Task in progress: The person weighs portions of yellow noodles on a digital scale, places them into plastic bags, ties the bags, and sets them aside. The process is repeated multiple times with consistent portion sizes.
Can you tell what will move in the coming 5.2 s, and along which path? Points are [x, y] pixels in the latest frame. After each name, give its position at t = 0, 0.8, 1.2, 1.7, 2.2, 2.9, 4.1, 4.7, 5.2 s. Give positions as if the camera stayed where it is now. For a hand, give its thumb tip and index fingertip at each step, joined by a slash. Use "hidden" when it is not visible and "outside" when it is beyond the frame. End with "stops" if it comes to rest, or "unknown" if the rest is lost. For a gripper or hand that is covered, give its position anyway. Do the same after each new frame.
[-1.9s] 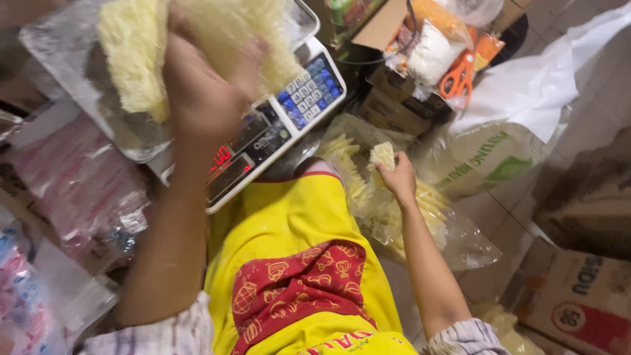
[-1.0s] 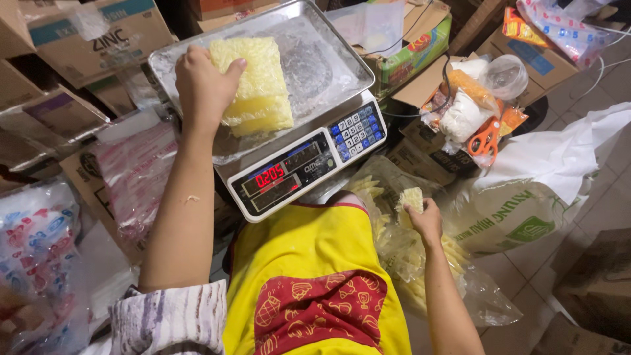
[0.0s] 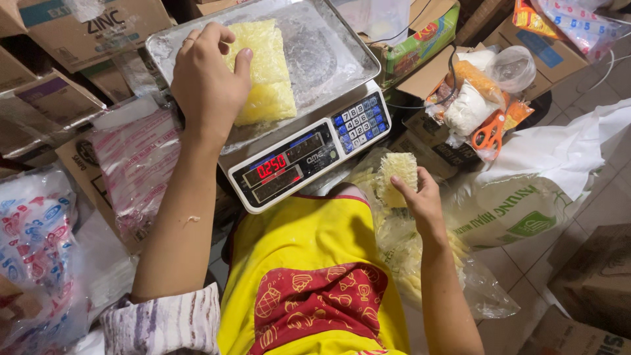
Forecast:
small yellow noodle slab: [398, 177] [383, 150] [332, 91] [295, 58] [319, 49] [413, 125] hidden hidden hidden
left hand: [247, 53]/[228, 44] [361, 137]/[343, 90] [322, 97]/[309, 66] [284, 65]/[271, 37] [262, 49]/[241, 36] [253, 44]/[222, 29] [393, 161]/[389, 155] [385, 192]/[383, 186] [267, 221]/[264, 226]
right hand: [394, 178]/[399, 169] [393, 159]/[401, 143] [338, 103]/[352, 68] [288, 72]/[316, 38] [292, 51]/[325, 30] [394, 129]/[414, 118] [343, 235]/[337, 226] [423, 182]/[426, 176] [271, 227]/[263, 214]

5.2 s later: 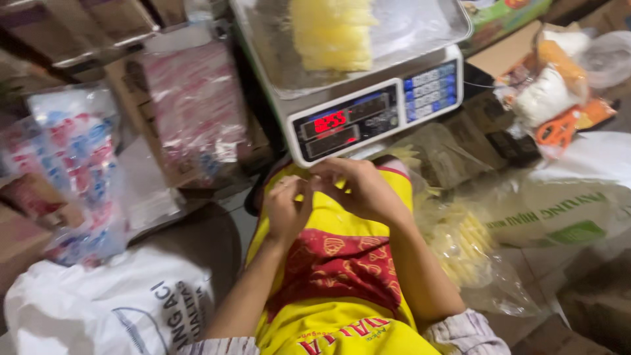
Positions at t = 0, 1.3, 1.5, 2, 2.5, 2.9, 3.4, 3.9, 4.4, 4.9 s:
clear plastic bag: hidden hidden [217, 131] [213, 140] [227, 181] [202, 234] [245, 213] [237, 200] [320, 194] [330, 191]
left hand: [313, 181]/[309, 185] [179, 120]/[178, 122] [178, 126]/[177, 126] [198, 143]/[193, 130] [209, 148]/[193, 121] [209, 141]/[203, 110] [215, 137]/[205, 110] [213, 144]/[197, 109] [214, 150]/[208, 148] [234, 136]/[240, 138]
right hand: [320, 188]/[316, 172] [214, 122]/[209, 120] [219, 126]/[213, 121] [245, 106]/[229, 91] [284, 158]/[294, 109] [262, 277]/[265, 274] [292, 272]/[292, 265] [256, 259]/[252, 229] [229, 154]/[234, 129] [240, 148]/[241, 157]

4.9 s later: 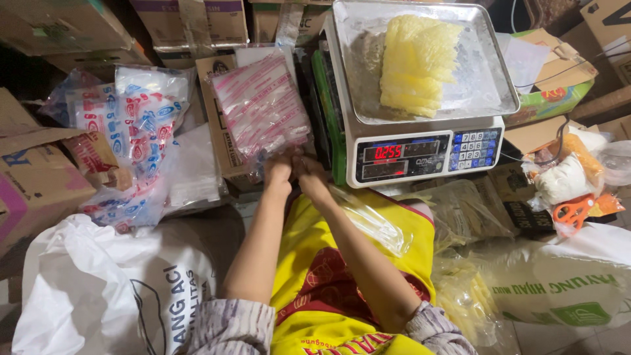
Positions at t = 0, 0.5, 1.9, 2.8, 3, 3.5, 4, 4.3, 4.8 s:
clear plastic bag: [367, 219] [368, 226] [322, 191] [323, 196] [365, 190] [388, 227] [391, 233] [395, 217] [385, 224]
left hand: [292, 147]/[296, 150] [288, 153]/[287, 162] [277, 143]/[280, 142] [279, 133]/[286, 142] [317, 159]/[336, 156] [368, 224]/[365, 221] [384, 250]/[375, 231] [396, 207]/[379, 179] [381, 223]/[369, 222]
right hand: [296, 159]/[293, 167] [295, 166]/[296, 167] [299, 192]/[305, 191] [324, 214]/[321, 199] [379, 195]/[381, 164] [495, 210]/[462, 195] [396, 250]/[400, 225] [370, 229]/[375, 229] [378, 236]/[389, 246]

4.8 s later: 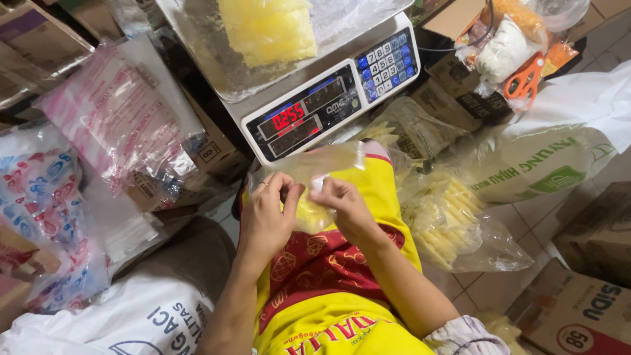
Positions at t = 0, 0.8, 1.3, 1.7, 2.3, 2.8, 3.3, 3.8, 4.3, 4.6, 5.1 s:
clear plastic bag: [311, 182] [323, 176] [354, 167] [348, 177] [346, 176] [351, 185] [336, 187] [323, 179] [313, 186] [329, 182] [322, 187]
left hand: [301, 187]/[291, 190] [281, 190]/[268, 185] [349, 191]/[341, 159] [324, 172]/[325, 157] [302, 165]/[308, 172] [310, 184]/[313, 188] [265, 163]/[281, 153] [272, 186]/[262, 166] [260, 198]/[278, 170] [263, 194]/[284, 171] [262, 195]/[279, 172]
right hand: [313, 196]/[329, 199] [389, 151]/[395, 171] [368, 180]/[375, 178] [381, 180]/[382, 173] [393, 177]/[397, 172] [413, 163]/[401, 164] [403, 174]/[389, 169] [391, 176]/[390, 174] [339, 186]/[329, 154] [306, 52]/[317, 9] outside

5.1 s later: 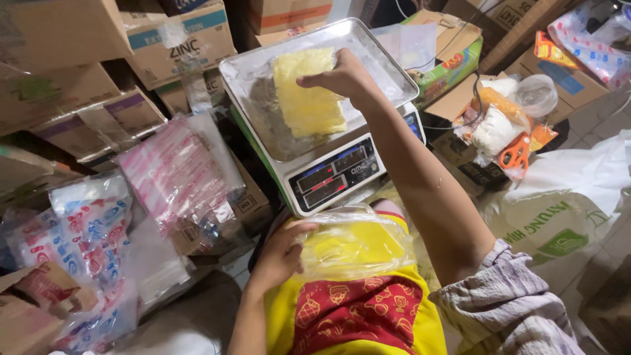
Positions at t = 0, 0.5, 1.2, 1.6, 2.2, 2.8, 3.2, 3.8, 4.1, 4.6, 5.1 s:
yellow noodle block: [306, 79] [304, 75] [341, 233] [358, 251] [361, 247] [360, 247] [359, 245] hidden hidden hidden hidden
stack of yellow noodle blocks: [314, 112] [314, 112] [314, 112] [314, 112] [314, 112] [305, 94] [307, 94] [354, 217] [348, 238] [338, 256] [330, 261]
clear plastic bag: [353, 244] [352, 238] [338, 248] [358, 256] [362, 251] [361, 250] [361, 247] [349, 263] [342, 260] [335, 260] [330, 266]
left hand: [299, 248]/[315, 228] [305, 248]/[310, 220] [314, 262]/[308, 219] [328, 275]/[325, 231] [332, 280]/[327, 235] [329, 275]/[328, 233] [328, 273]/[328, 230] [325, 270]/[324, 233] [313, 265]/[317, 228] [294, 255]/[305, 228] [293, 249]/[310, 226]
right hand: [302, 81]/[335, 60] [306, 84]/[332, 51] [346, 253]/[351, 209] [354, 259]/[366, 217] [323, 86]/[351, 71] [305, 90]/[327, 86] [314, 89]/[315, 91] [368, 241]/[375, 192] [371, 259]/[373, 206] [361, 283]/[346, 227] [336, 296]/[319, 243]

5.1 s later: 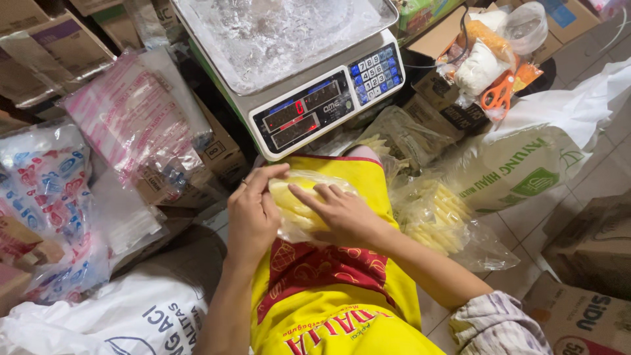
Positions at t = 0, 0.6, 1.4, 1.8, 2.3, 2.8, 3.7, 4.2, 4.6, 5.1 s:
stack of yellow noodle blocks: [304, 203] [322, 208] [322, 181] [311, 198] [321, 201] [307, 197] [323, 197] [320, 195] [315, 188] [325, 191]
clear plastic bag: [306, 209] [321, 210] [322, 186] [310, 203] [322, 199] [309, 195] [322, 198] [321, 197] [317, 191] [324, 195]
left hand: [263, 191]/[282, 166] [293, 201]/[273, 157] [353, 216]/[380, 198] [386, 218]/[393, 161] [334, 199]/[314, 157] [334, 189]/[316, 168] [312, 177]/[297, 150] [330, 173]/[328, 164] [307, 158]/[304, 162] [306, 162]/[301, 165]
right hand: [312, 239]/[295, 186] [360, 200]/[359, 188] [360, 207]/[356, 169] [341, 202]/[332, 189] [342, 174]/[330, 183] [325, 181]/[319, 156] [330, 189]/[325, 181] [330, 172]/[347, 168] [329, 197]/[347, 201] [333, 235]/[348, 239]

